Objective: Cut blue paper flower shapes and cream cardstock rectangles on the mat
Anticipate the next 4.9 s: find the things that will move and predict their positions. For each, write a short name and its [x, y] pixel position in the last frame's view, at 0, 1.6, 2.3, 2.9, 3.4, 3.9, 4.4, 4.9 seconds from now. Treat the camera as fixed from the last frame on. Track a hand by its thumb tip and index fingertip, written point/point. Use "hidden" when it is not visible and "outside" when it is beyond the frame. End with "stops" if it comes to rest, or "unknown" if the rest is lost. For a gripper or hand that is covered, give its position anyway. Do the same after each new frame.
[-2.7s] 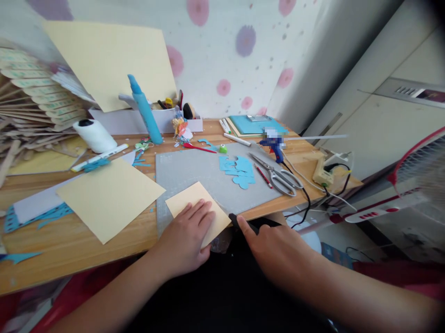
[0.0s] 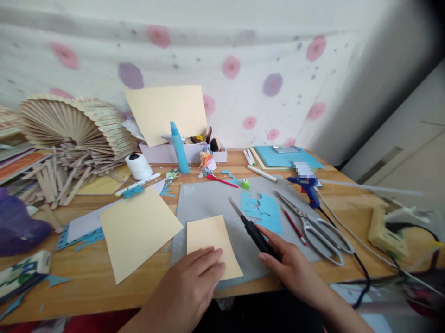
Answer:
black utility knife: [254, 233] [250, 228] [243, 235] [248, 237] [239, 227] [252, 225] stops
small cream cardstock: [212, 247] [196, 197] [198, 195] [196, 195] [176, 192] [221, 250] [220, 201] [207, 195]
large cream cardstock sheet: [139, 230] [139, 230] [139, 230] [139, 230] [139, 230] [139, 230] [139, 234] [143, 276]
left hand: [208, 274]/[228, 268] [106, 119]/[98, 113] [191, 192]/[191, 183] [185, 183]/[180, 184] [159, 195]/[156, 193] [188, 257]/[189, 253] [138, 295]/[140, 251] outside/[122, 303]
right hand: [260, 250]/[254, 223] [255, 245]/[246, 221] [252, 261]/[244, 230] [255, 261]/[248, 229] [252, 246]/[243, 222] [244, 246]/[243, 227] [233, 202]/[236, 191] [207, 280]/[202, 240]

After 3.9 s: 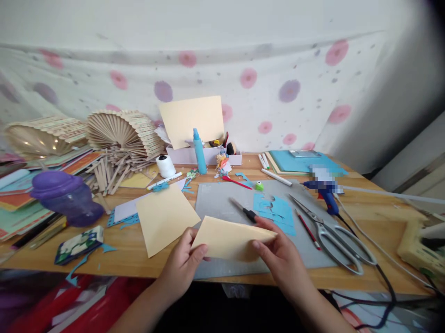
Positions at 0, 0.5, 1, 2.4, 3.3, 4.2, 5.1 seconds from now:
small cream cardstock: [233, 240] [234, 199] [222, 193] stops
large cream cardstock sheet: [165, 216] [165, 221] [171, 249] [223, 247] stops
left hand: [206, 240]/[206, 239] [162, 272]/[165, 235] [137, 302]/[156, 267] [224, 288]/[234, 259] [219, 286]/[233, 259] [225, 292]/[233, 258] [223, 289]/[233, 258]
right hand: [254, 239]/[254, 223] [246, 200]/[249, 191] [220, 261]/[218, 224] [247, 239]/[242, 233] [248, 241]/[243, 229] [249, 240]/[243, 229] [248, 248]/[244, 239]

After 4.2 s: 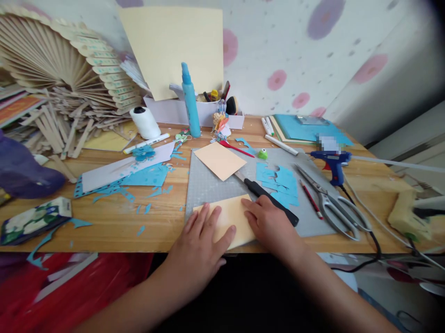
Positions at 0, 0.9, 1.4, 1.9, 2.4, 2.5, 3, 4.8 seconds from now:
large cream cardstock sheet: [227, 222] [226, 219] [229, 218] [230, 220] [227, 212] [225, 211] [225, 213] hidden
left hand: [223, 260]/[233, 229] [222, 257]/[233, 229] [214, 251]/[232, 229] [214, 244]/[231, 228] [212, 233]/[229, 218] [222, 241]/[232, 219] [229, 265]/[230, 231] [102, 133]/[94, 127]
right hand: [250, 211]/[243, 200] [250, 220]/[246, 211] [246, 261]/[236, 241] [277, 256]/[270, 237] [248, 264]/[241, 232] [246, 263]/[240, 231] [253, 254]/[240, 234] unknown

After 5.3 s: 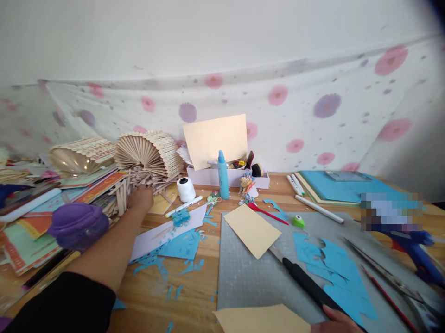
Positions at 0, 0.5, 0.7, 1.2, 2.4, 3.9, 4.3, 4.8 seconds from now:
black utility knife: [309, 285] [309, 285] [309, 285] [309, 285] outside outside outside outside
large cream cardstock sheet: hidden [288, 325] outside [279, 319] outside outside outside outside
left hand: [156, 196]/[152, 191] [163, 195]/[159, 189] [192, 211]/[191, 202] [247, 290]/[240, 266] outside/[280, 308] outside outside outside

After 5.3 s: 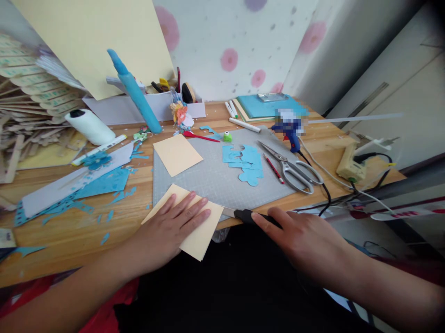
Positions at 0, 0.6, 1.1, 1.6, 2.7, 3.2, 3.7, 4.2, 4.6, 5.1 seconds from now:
black utility knife: [247, 216] [236, 211] [238, 210] [231, 205] [233, 206] [237, 206] [237, 204] [224, 200] stops
left hand: [175, 227]/[208, 213] [177, 228]/[210, 212] [178, 233]/[209, 215] [178, 235]/[209, 215] [195, 267]/[197, 206] [192, 236]/[197, 200] [182, 223]/[191, 194] [179, 229]/[196, 202] [175, 231]/[195, 205] [182, 228]/[194, 200]
right hand: [291, 233]/[254, 215] [275, 226]/[241, 209] [281, 220]/[243, 207] [271, 218]/[238, 202] [269, 208]/[237, 203] [264, 208]/[241, 203] [265, 205]/[242, 201] [257, 204]/[228, 197] [256, 209]/[227, 200] [255, 211]/[226, 200]

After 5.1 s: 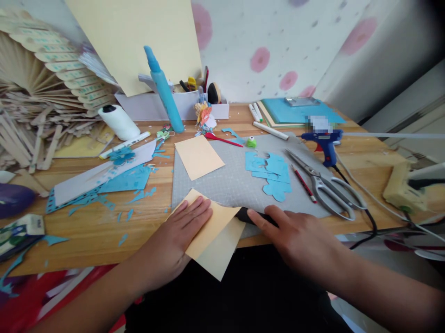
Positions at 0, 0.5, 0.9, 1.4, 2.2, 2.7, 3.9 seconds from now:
black utility knife: [244, 215] [240, 211] [244, 211] [230, 203] [224, 198] [260, 185] [288, 183]
large cream cardstock sheet: [207, 230] [207, 230] [208, 231] [206, 231] [207, 231] [203, 229] [198, 165]
left hand: [199, 238]/[216, 209] [195, 236]/[217, 211] [196, 230]/[211, 204] [192, 238]/[213, 210] [194, 239]/[213, 207] [185, 232]/[211, 216] [193, 144]/[188, 144]
right hand: [282, 232]/[249, 213] [278, 229]/[245, 209] [279, 220]/[247, 208] [263, 217]/[235, 203] [246, 215]/[230, 202] [275, 199]/[262, 184] [220, 204]/[215, 181]

